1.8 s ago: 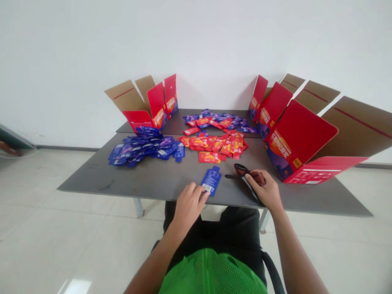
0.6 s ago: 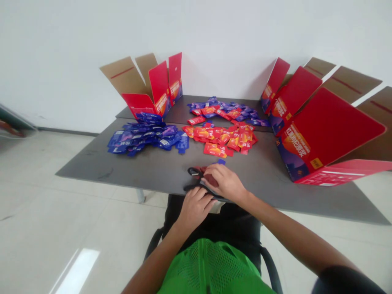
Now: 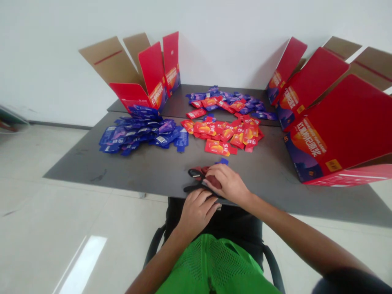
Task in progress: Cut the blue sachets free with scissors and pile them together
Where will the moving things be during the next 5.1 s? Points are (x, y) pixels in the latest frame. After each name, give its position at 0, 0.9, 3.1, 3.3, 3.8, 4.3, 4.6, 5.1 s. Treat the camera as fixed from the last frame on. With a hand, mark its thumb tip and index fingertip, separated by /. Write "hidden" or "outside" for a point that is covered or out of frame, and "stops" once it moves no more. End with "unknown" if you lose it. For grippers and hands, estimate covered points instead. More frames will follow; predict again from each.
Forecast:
brown cloth with black trim and loop: (207, 181) (206, 179) hidden (272, 180) (219, 177) (217, 177) (222, 170) (234, 161)
blue sachet: (217, 172) (220, 169) (223, 180) (223, 180) (218, 187) (217, 189) (217, 185) (221, 181)
left hand: (217, 204)/(218, 197) (217, 204)/(218, 197) (214, 185)/(212, 177) (216, 197)/(215, 185) (212, 205)/(218, 197) stops

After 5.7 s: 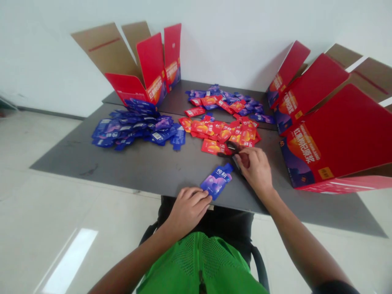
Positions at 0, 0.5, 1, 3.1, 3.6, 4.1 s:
brown cloth with black trim and loop: (240, 160) (267, 175) (264, 174) hidden hidden (255, 175)
blue sachet: (217, 181) (215, 188) (162, 121) (177, 112) hidden hidden
left hand: (209, 206)/(212, 200) (211, 206)/(219, 197) (154, 131)/(163, 121) (179, 113)/(174, 109) (181, 113)/(175, 108) (182, 108)/(178, 103)
right hand: (238, 158)/(240, 154) (265, 170)/(269, 169) (262, 172)/(265, 170) unknown

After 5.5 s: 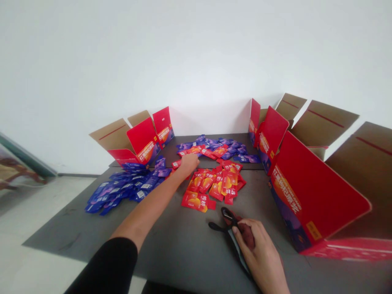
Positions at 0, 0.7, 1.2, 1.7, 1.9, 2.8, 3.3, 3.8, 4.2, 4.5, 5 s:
brown cloth with black trim and loop: (239, 237) (243, 236) (248, 240) (224, 236) (179, 264) (182, 257) (179, 261) (179, 263) (185, 244) (201, 221) (202, 219)
blue sachet: hidden (189, 216) (202, 252) (201, 254) (205, 236) (205, 233) (205, 235) (205, 237) (195, 267) (199, 254) (198, 255)
left hand: (200, 161)/(197, 157) (188, 195)/(192, 198) (202, 229)/(207, 227) outside/(197, 285) outside/(198, 286) outside/(198, 288) outside/(196, 290) outside/(196, 290) outside/(197, 286) stops
right hand: (236, 230)/(239, 225) (239, 229)/(243, 225) (245, 233)/(252, 229) (218, 234)/(223, 229) (186, 257)/(184, 250) (189, 253)/(187, 245) (184, 255)/(181, 247) (183, 255)/(181, 247) (188, 243)/(187, 235) (199, 222)/(200, 216) (201, 222)/(200, 216)

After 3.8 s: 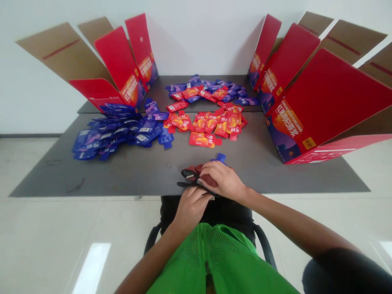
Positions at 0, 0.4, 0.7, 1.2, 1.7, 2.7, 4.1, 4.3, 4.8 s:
brown cloth with black trim and loop: (203, 180) (207, 167) (215, 151) (215, 151) (260, 159) (263, 162) (205, 160) (201, 175) (199, 178)
blue sachet: (217, 163) (212, 183) (214, 175) (214, 175) (216, 174) (212, 174) (210, 179) (213, 169) (212, 163)
left hand: (209, 197)/(216, 193) (210, 197)/(216, 191) (209, 197)/(216, 190) (210, 197)/(217, 191) (211, 196)/(218, 184) (205, 184)/(203, 175) (204, 199)/(210, 192) stops
right hand: (204, 175)/(202, 170) (209, 166)/(208, 160) (214, 153)/(213, 148) (214, 153)/(213, 149) (258, 156)/(262, 153) (259, 159)/(264, 157) (205, 163)/(204, 157) (201, 173)/(200, 169) (201, 174)/(199, 170)

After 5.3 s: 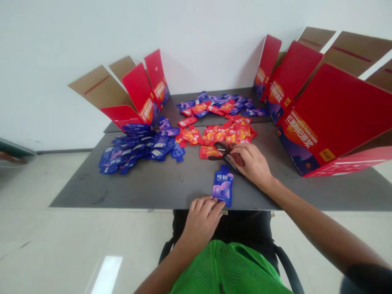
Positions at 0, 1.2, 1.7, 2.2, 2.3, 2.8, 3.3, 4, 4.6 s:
brown cloth with black trim and loop: (232, 157) (263, 169) (262, 169) (261, 168) (260, 171) (259, 171) (258, 169) (263, 170) (268, 170)
blue sachet: (223, 186) (163, 124) stops
blue sachet: hidden hidden hidden hidden hidden hidden hidden (220, 142) (231, 183)
left hand: (220, 213)/(225, 202) (159, 125)/(165, 118) (171, 131)/(168, 127) (174, 129)/(173, 127) (183, 127)/(182, 128) (209, 117)/(206, 114) (208, 115)/(205, 110) (210, 139)/(210, 143) (226, 189)/(225, 180)
right hand: (231, 158)/(231, 153) (261, 171)/(264, 165) unknown

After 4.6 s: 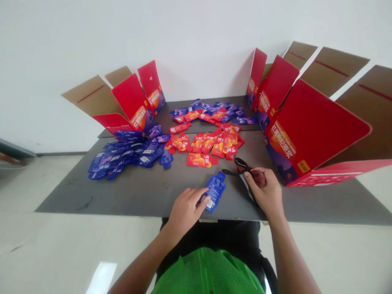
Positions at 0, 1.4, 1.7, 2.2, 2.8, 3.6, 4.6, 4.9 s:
brown cloth with black trim and loop: (250, 180) (210, 174) (199, 195) (195, 197) (200, 189) (210, 173) hidden hidden
blue sachet: (213, 192) (211, 194) (214, 184) (214, 183) (210, 199) (211, 194) (213, 197) (202, 191)
left hand: (208, 198)/(208, 189) (207, 221)/(213, 213) (207, 221)/(213, 215) (207, 220)/(213, 215) (207, 220)/(213, 214) (207, 220)/(213, 213) (202, 216)/(207, 207) (197, 198)/(191, 185)
right hand: (247, 174)/(252, 172) (209, 176)/(209, 172) (200, 193)/(198, 189) (199, 194)/(196, 190) (202, 189)/(200, 184) (211, 176)/(210, 172) unknown

